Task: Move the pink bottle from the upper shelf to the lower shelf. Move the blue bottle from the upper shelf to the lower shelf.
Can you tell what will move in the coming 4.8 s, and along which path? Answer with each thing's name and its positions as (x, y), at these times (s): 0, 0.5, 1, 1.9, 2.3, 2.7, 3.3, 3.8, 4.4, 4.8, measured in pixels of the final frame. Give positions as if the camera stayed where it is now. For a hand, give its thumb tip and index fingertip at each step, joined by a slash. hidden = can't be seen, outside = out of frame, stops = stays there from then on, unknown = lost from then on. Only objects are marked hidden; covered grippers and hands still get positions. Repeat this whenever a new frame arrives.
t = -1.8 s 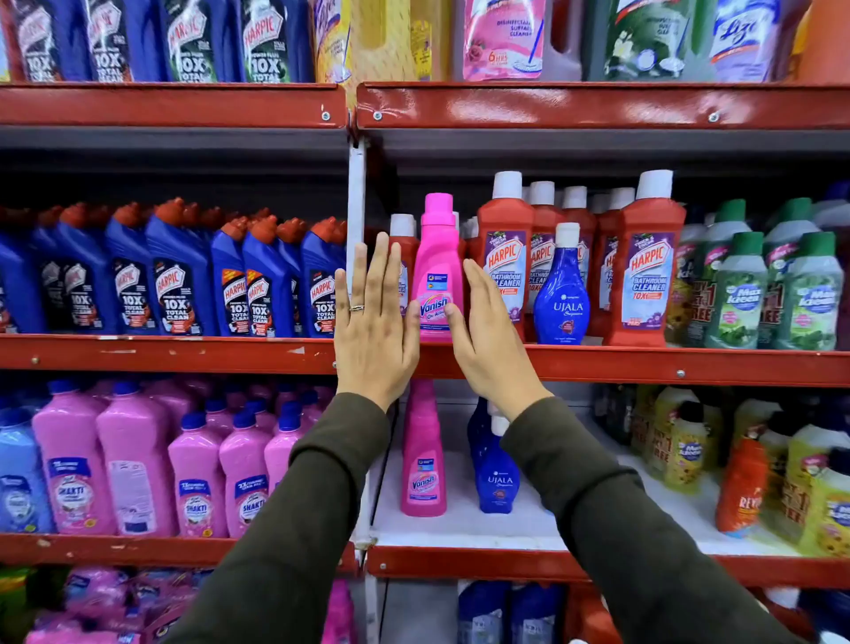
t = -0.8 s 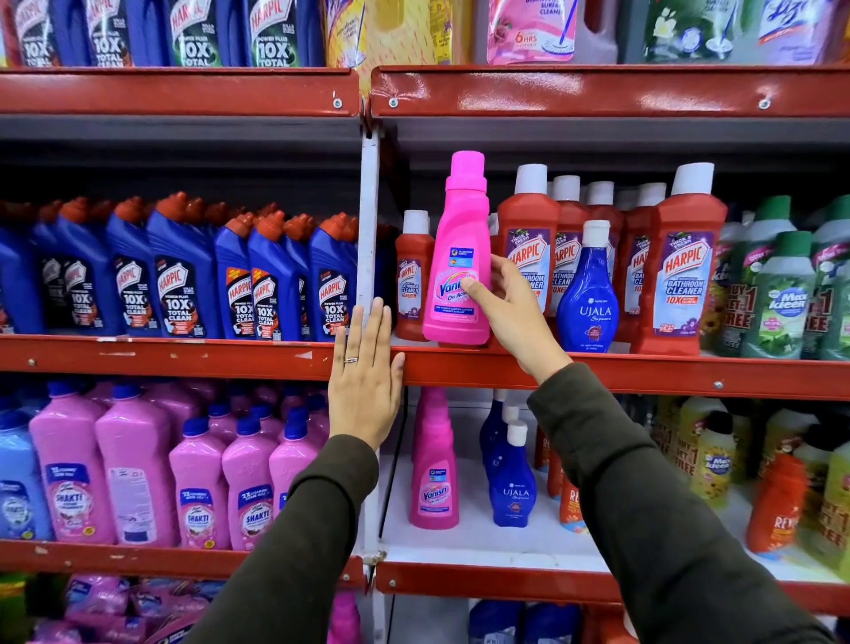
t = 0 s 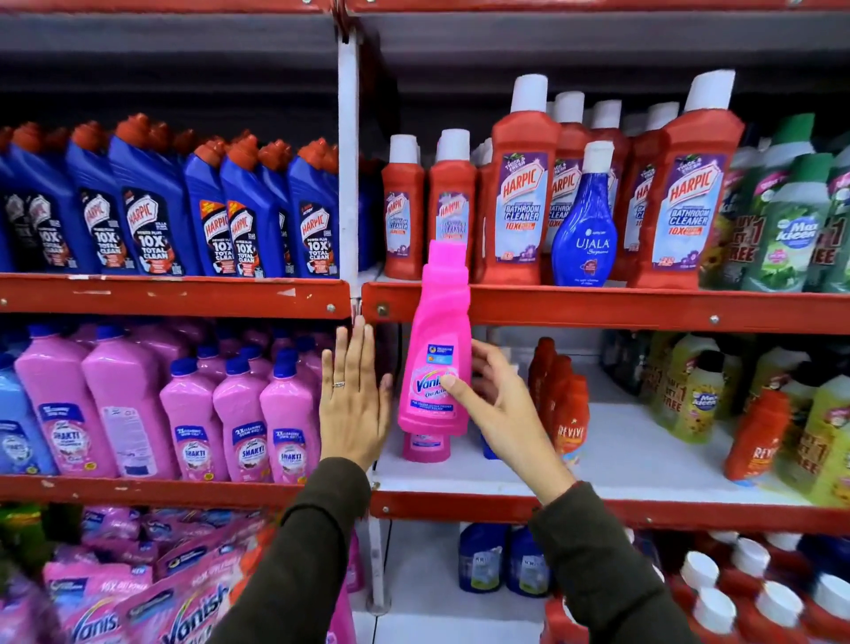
pink Vanish bottle: (437, 345) (437, 420) (425, 428) stops
blue Ujala bottle: (586, 223) (586, 223) (586, 223) (586, 223) (586, 223) (584, 225) (594, 210) (561, 337) (510, 442) (508, 439)
left hand: (379, 371)/(358, 326) (386, 456)/(364, 416) (386, 461)/(364, 420) (466, 362)/(446, 314) (502, 271)/(483, 218) (496, 282)/(480, 232) (497, 286)/(484, 233) (472, 359)/(458, 307) (451, 463)/(425, 423) (449, 469)/(426, 426)
right hand: (445, 379)/(456, 345) (440, 447)/(452, 419) (427, 451)/(441, 425) (519, 369)/(545, 326) (604, 243)/(626, 207) (593, 238)/(597, 221) (612, 216)/(609, 201) (575, 350)/(576, 321) (518, 454)/(523, 429) (515, 452)/(522, 427)

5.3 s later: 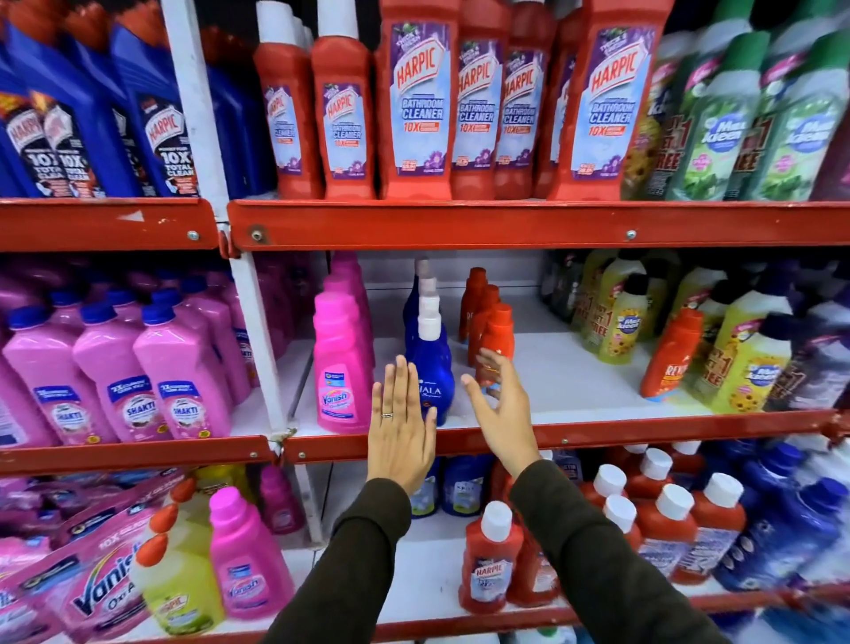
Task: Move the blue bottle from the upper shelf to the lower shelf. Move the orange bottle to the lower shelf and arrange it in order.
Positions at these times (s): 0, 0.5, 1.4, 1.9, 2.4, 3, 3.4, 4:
orange Revive bottle: (671, 355) (686, 339) (586, 355) (509, 373) stops
left hand: (425, 406)/(401, 362) (452, 401)/(433, 357) (451, 400)/(432, 357) (451, 401)/(432, 360) (487, 409)/(485, 359) (514, 366)/(490, 363) (500, 379)/(477, 355) (407, 363)/(400, 360)
right hand: (465, 378)/(478, 351) (649, 338)/(700, 326) (571, 337)/(593, 326) (494, 350)/(521, 340) (512, 345)/(523, 343) (541, 363)/(509, 367) (557, 368)/(540, 357) (466, 373)/(442, 369)

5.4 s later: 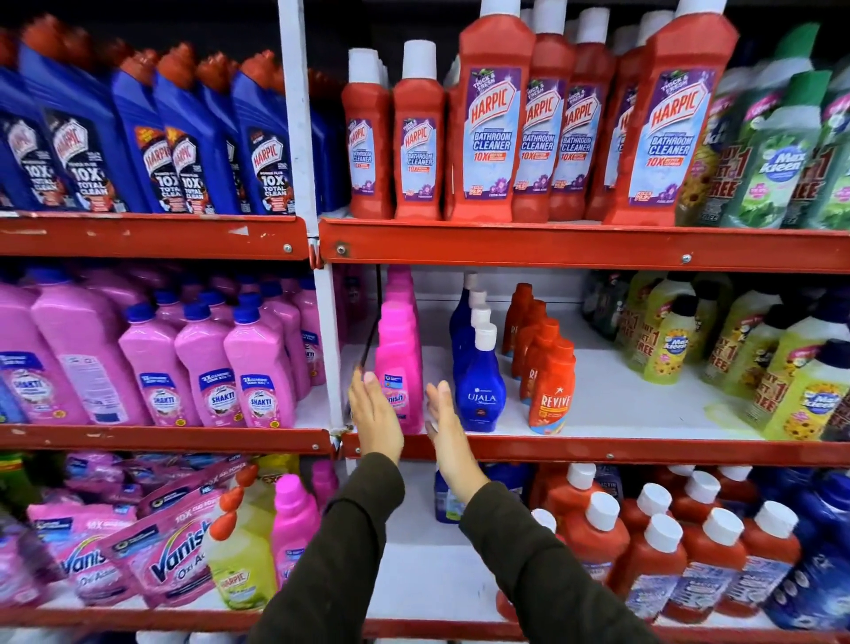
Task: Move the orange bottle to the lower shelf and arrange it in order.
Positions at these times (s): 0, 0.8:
left hand: (368, 377)/(361, 367) (377, 381)/(388, 380)
right hand: (439, 387)/(420, 381) (417, 390)/(413, 387)

